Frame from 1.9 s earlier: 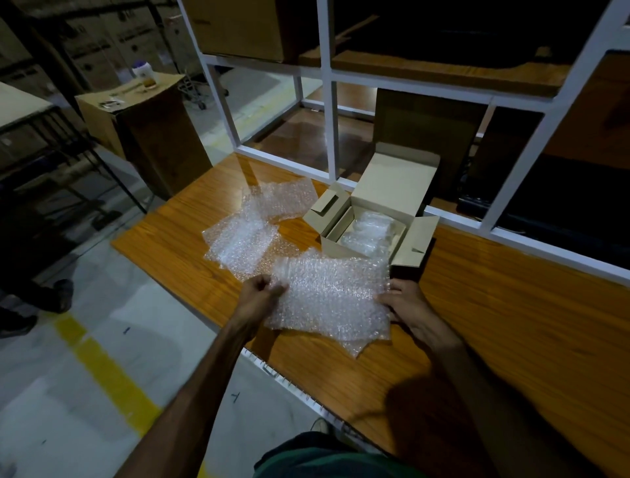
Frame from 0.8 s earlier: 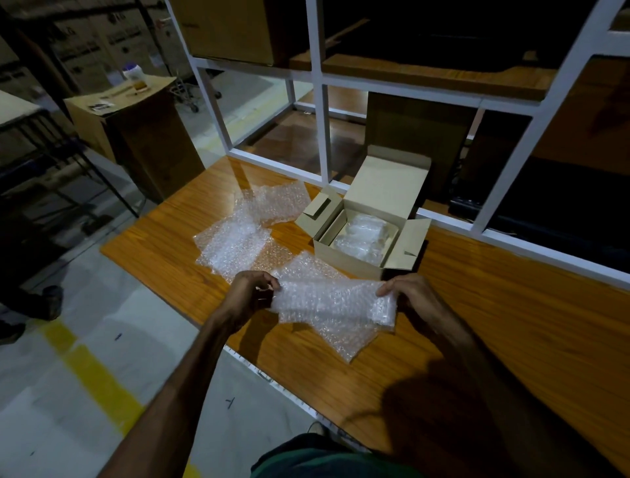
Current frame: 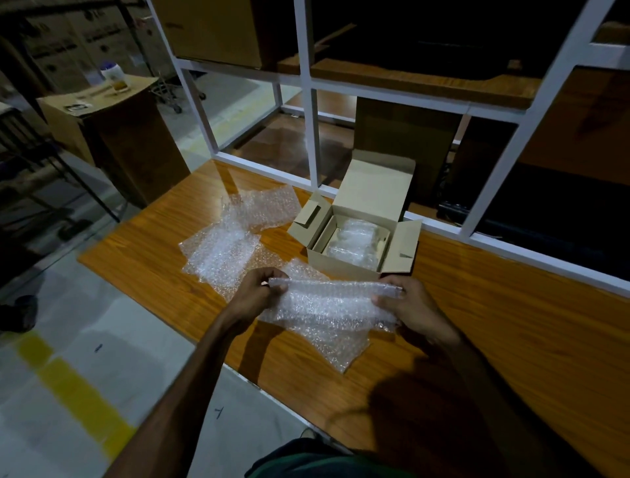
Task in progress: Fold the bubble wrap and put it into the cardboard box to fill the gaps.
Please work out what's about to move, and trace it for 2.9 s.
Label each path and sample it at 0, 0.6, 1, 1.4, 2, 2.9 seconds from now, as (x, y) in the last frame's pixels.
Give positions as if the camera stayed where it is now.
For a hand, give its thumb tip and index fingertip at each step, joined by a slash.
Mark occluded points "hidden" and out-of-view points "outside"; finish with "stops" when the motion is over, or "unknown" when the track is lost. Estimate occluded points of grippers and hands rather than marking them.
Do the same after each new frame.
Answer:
clear bubble wrap sheet: (332, 303) (345, 247) (338, 217) (337, 214) (332, 219) (334, 227)
left hand: (283, 286)/(287, 287) (314, 256)/(313, 250) (317, 230)/(318, 231) (325, 227)/(328, 223) (341, 225)/(327, 219) (328, 247)/(325, 234)
right hand: (373, 297)/(372, 286) (381, 236)/(382, 233) (357, 207)/(360, 199) (355, 206)/(356, 203) (341, 242)/(326, 233) (334, 221)/(333, 215)

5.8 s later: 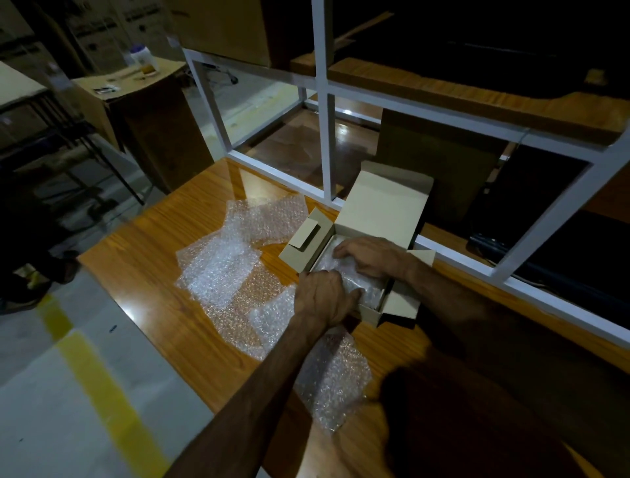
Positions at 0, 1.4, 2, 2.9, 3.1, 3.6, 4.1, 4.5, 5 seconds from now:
clear bubble wrap sheet: (236, 294) (236, 294) (236, 294) (236, 294) (236, 294) (226, 286) (213, 293) (205, 283) (216, 246)
left hand: (362, 286)/(331, 286) (365, 287)/(307, 259) (366, 287)/(307, 254) (227, 309)/(223, 301) (215, 292)/(207, 283) (212, 277)/(206, 279) (198, 258)/(189, 261) (182, 240)/(172, 237) (178, 210)/(164, 198)
right hand: (354, 264)/(336, 247) (367, 252)/(381, 249) (383, 260)/(386, 251) (289, 338)/(285, 343) (276, 328)/(271, 333) (262, 308)/(255, 309) (243, 312)/(250, 272) (283, 314)/(272, 277) (246, 217)/(248, 215)

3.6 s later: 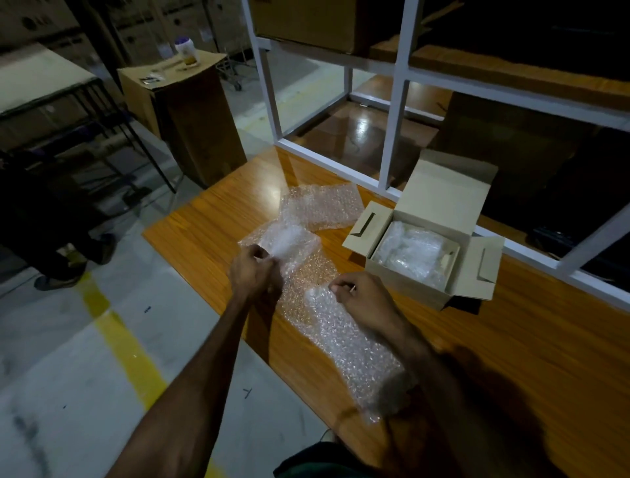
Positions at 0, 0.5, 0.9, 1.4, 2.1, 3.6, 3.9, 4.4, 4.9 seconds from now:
clear bubble wrap sheet: (295, 264) (300, 265) (306, 251) (317, 218) (337, 219) (328, 322) (326, 313) stops
clear bubble wrap sheet: (285, 243) hidden hidden hidden (300, 266) stops
left hand: (278, 256)/(271, 258) (278, 234)/(272, 235) (275, 213)/(268, 209) (278, 183)/(272, 170) (324, 208)/(300, 160) (275, 293)/(278, 297) (286, 287)/(282, 295) (299, 303)/(283, 293) (305, 321)/(300, 305)
right hand: (335, 285)/(328, 286) (318, 288)/(323, 250) (351, 294)/(341, 257) (333, 195)/(333, 194) (345, 119)/(347, 131) (342, 287)/(345, 255) (335, 269)/(339, 245) (340, 290)/(344, 249) (349, 300)/(343, 281)

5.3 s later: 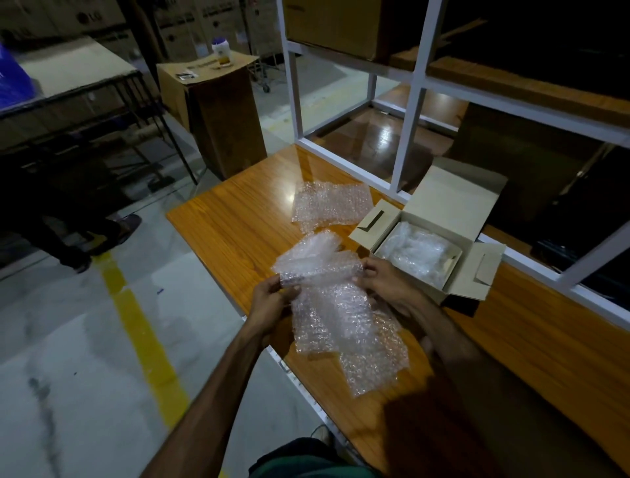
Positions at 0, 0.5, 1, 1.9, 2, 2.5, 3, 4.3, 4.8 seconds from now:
clear bubble wrap sheet: (328, 298) (335, 302) (349, 298) (404, 278) (417, 278) (443, 259) (444, 255) (448, 260) (447, 262)
left hand: (299, 291)/(302, 285) (300, 294)/(309, 292) (294, 287)/(323, 294) (374, 282)/(372, 257) (386, 278)/(391, 266) (405, 267)/(428, 264) (433, 271)/(434, 251) (441, 288)/(439, 285) unknown
right hand: (353, 281)/(348, 272) (371, 280)/(359, 284) (366, 264)/(358, 257) (433, 277)/(430, 260) (449, 272)/(444, 262) (475, 240)/(463, 243) (460, 242)/(456, 235) (466, 267)/(447, 268) (474, 265)/(464, 273)

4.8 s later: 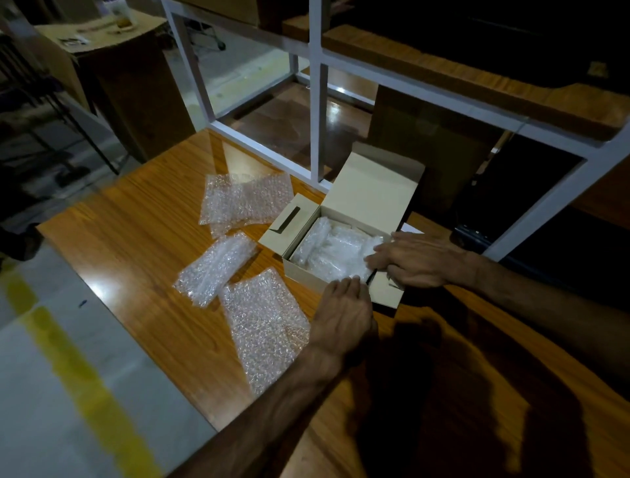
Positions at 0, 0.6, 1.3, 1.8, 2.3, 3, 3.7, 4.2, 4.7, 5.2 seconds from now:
clear bubble wrap sheet: (216, 268) (216, 268) (216, 268) (216, 268) (216, 268) (216, 268) (210, 257) (229, 305) (255, 323) (245, 338)
right hand: (389, 263)/(381, 271) (384, 254)/(381, 266) (375, 273)/(389, 281) (359, 284)/(366, 288) (360, 305)/(350, 301) (277, 353)/(268, 347) (251, 314)/(243, 302) (235, 312)/(238, 301) (266, 343)/(277, 325) (276, 351)/(280, 332)

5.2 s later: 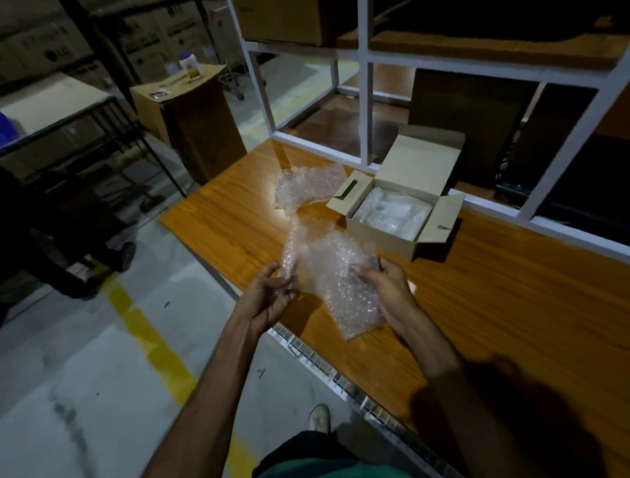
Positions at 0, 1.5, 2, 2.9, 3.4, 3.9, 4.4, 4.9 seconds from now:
clear bubble wrap sheet: (330, 261) (339, 278) (342, 281) (359, 269) (359, 264) (368, 250) (377, 226) (391, 203)
left hand: (297, 283)/(281, 267) (342, 327)/(349, 325) (325, 307)/(340, 297) (350, 281)/(349, 282) (353, 286)/(354, 282) (346, 261)/(332, 250) (349, 222)/(339, 216) (368, 209)/(373, 189)
right hand: (354, 270)/(354, 260) (374, 276)/(369, 275) (368, 283)/(369, 272) (366, 276)/(359, 275) (385, 260)/(362, 268) (373, 256)/(372, 250) (398, 233)/(420, 228) (404, 212)/(422, 193)

